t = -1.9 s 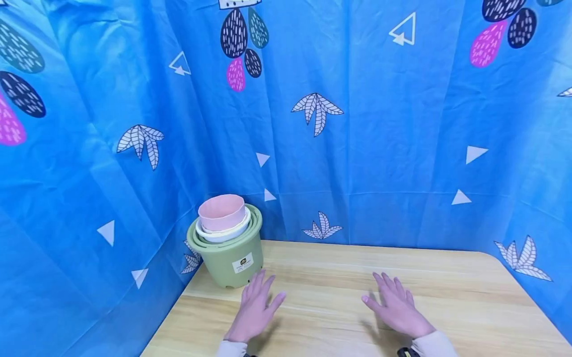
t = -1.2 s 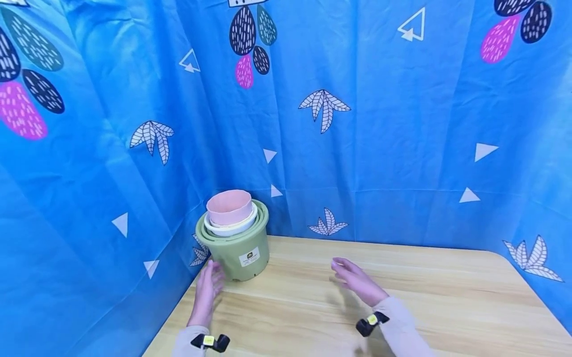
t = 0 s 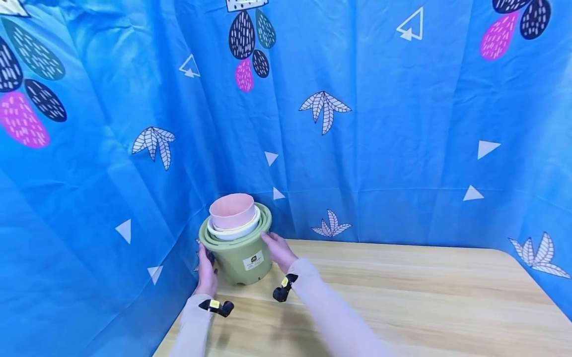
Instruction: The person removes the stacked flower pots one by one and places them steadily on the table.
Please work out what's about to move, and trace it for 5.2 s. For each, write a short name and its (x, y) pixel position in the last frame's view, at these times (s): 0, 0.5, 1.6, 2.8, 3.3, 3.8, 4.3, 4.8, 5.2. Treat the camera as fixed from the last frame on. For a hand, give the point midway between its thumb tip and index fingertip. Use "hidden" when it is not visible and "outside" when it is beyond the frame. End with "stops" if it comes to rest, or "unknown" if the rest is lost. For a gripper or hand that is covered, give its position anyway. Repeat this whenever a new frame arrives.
stack of nested flower pots with green outer pot: (241, 258) (241, 258) (249, 262) (259, 267) (269, 269) (282, 269) (292, 268) (302, 267) (304, 266)
pink flower pot: (232, 211) (233, 211) (240, 213) (251, 216) (263, 216) (276, 217) (287, 214) (299, 212) (301, 213)
right hand: (262, 233) (257, 230) (276, 229) (280, 232) (292, 234) (305, 236) (316, 235) (329, 235) (330, 234)

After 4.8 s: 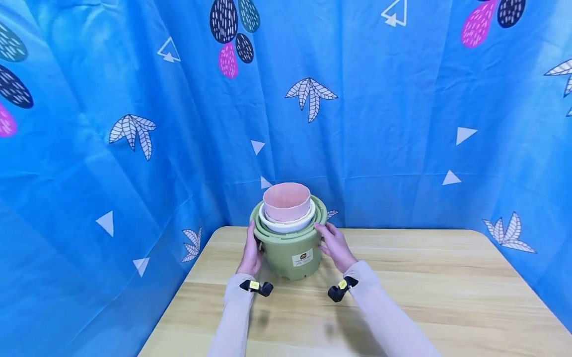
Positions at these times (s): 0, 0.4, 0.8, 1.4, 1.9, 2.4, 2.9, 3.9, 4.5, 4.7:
right hand: (316, 223) (318, 222) (317, 223) (319, 228) (322, 229) (322, 229) (322, 229) (323, 230) (334, 216) (334, 209)

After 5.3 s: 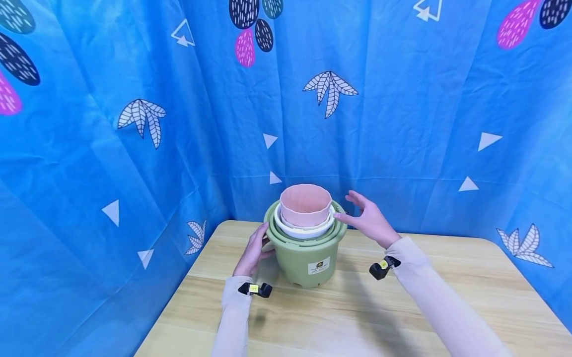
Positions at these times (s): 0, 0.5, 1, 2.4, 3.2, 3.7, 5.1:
right hand: (340, 202) (329, 201) (321, 203) (313, 203) (313, 201) (313, 199) (315, 188)

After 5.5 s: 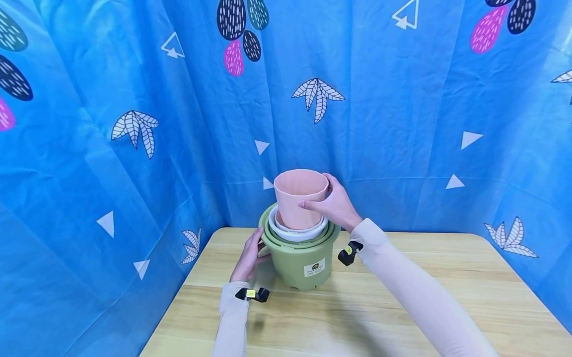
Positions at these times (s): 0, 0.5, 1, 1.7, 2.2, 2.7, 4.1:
pink flower pot: (301, 197) (304, 195) (311, 192) (325, 191) (334, 190) (348, 188) (367, 202)
right hand: (307, 187) (310, 183) (317, 180) (331, 177) (341, 177) (355, 177) (376, 190)

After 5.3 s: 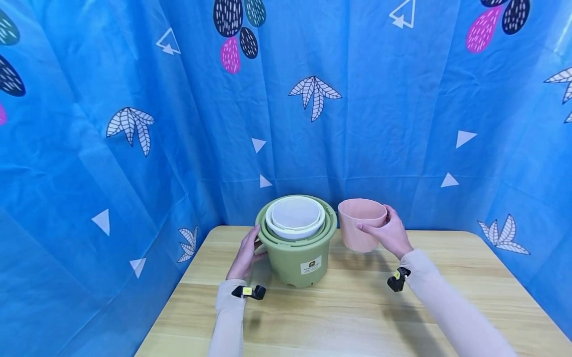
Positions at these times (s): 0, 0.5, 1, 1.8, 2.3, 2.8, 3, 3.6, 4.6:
pink flower pot: (362, 224) (359, 232) (358, 237) (358, 235) (358, 235) (356, 235) (356, 235) (354, 236) (349, 245)
right hand: (368, 214) (367, 222) (366, 227) unknown

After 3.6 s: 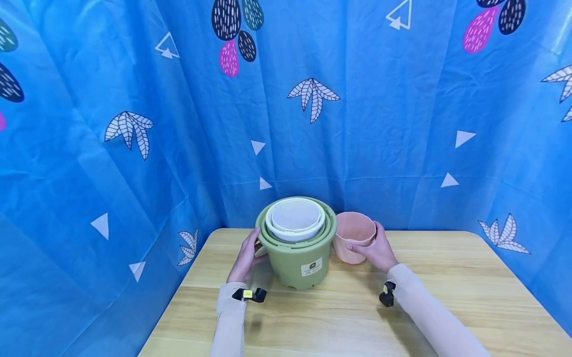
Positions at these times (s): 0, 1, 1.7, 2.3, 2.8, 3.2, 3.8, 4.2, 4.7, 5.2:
pink flower pot: (354, 237) (345, 246) stops
right hand: (358, 233) (373, 219) (352, 210) (332, 209) (322, 212) (314, 217) (311, 221) (309, 224) (306, 229) (306, 228)

